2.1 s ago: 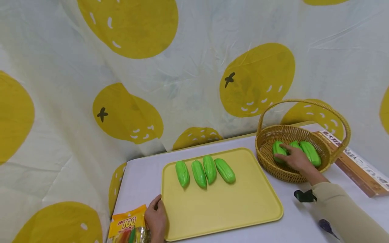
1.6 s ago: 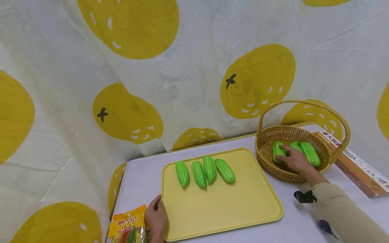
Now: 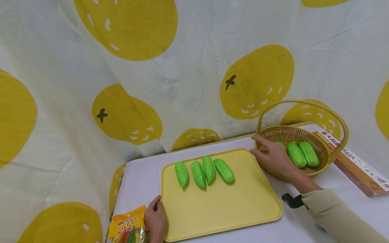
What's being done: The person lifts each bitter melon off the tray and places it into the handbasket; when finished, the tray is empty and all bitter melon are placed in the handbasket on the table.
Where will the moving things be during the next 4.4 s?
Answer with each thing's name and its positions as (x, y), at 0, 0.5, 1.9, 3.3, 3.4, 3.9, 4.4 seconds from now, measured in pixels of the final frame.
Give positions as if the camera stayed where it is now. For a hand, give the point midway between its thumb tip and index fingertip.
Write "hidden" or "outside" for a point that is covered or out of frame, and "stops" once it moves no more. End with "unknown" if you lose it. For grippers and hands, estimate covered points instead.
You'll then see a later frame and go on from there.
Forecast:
green bitter melon: (224, 171) (224, 171) (224, 170) (243, 148) (246, 147) (264, 144) (271, 148)
right hand: (256, 144) (236, 161) (227, 171) (247, 150) (251, 148) (270, 143) (275, 146)

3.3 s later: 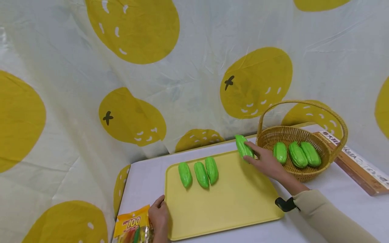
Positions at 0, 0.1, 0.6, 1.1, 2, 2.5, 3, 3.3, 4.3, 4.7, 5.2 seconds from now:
green bitter melon: (244, 148) (247, 147) (265, 143) (272, 148) (268, 149) (267, 150) (267, 150) stops
right hand: (249, 150) (253, 148) (271, 143) (276, 145) (271, 149) (270, 149) (270, 149) (270, 149) (262, 146) (250, 150) (229, 161)

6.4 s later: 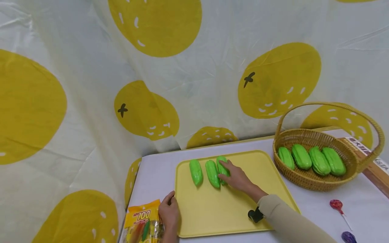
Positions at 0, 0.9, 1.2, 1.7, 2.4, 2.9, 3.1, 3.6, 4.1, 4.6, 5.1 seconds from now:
green bitter melon: (223, 169) (227, 170) (228, 169) (237, 165) (255, 157) (267, 153) (272, 151) (284, 151) (301, 151) (320, 155) (326, 155)
right hand: (224, 168) (228, 169) (229, 168) (238, 165) (257, 157) (269, 152) (275, 151) (287, 149) (304, 149) (324, 151) (330, 152)

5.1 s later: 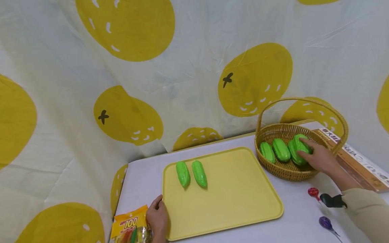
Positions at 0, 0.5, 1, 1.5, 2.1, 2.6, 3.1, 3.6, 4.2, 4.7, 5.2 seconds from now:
right hand: (305, 144) (309, 143) (308, 142) (308, 143) (303, 140) (271, 139) (232, 154) (210, 168) (203, 173) (200, 176) (201, 176)

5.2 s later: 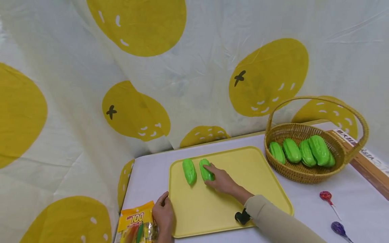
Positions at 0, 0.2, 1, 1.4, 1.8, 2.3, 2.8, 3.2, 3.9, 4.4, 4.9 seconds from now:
green bitter melon: (206, 171) (206, 171) (210, 168) (217, 164) (228, 157) (246, 152) (271, 146) (291, 145) (300, 147) stops
right hand: (208, 175) (208, 175) (214, 171) (222, 166) (233, 160) (251, 155) (276, 148) (295, 146) (304, 147) stops

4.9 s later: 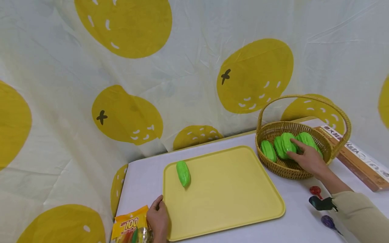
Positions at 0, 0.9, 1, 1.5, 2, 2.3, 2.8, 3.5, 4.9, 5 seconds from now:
green bitter melon: (289, 145) (291, 146) (291, 147) (291, 150) (290, 154) stops
right hand: (294, 144) (296, 144) (296, 143) (291, 143) (273, 144) (261, 147) (240, 154) (204, 169) (182, 179) (182, 179)

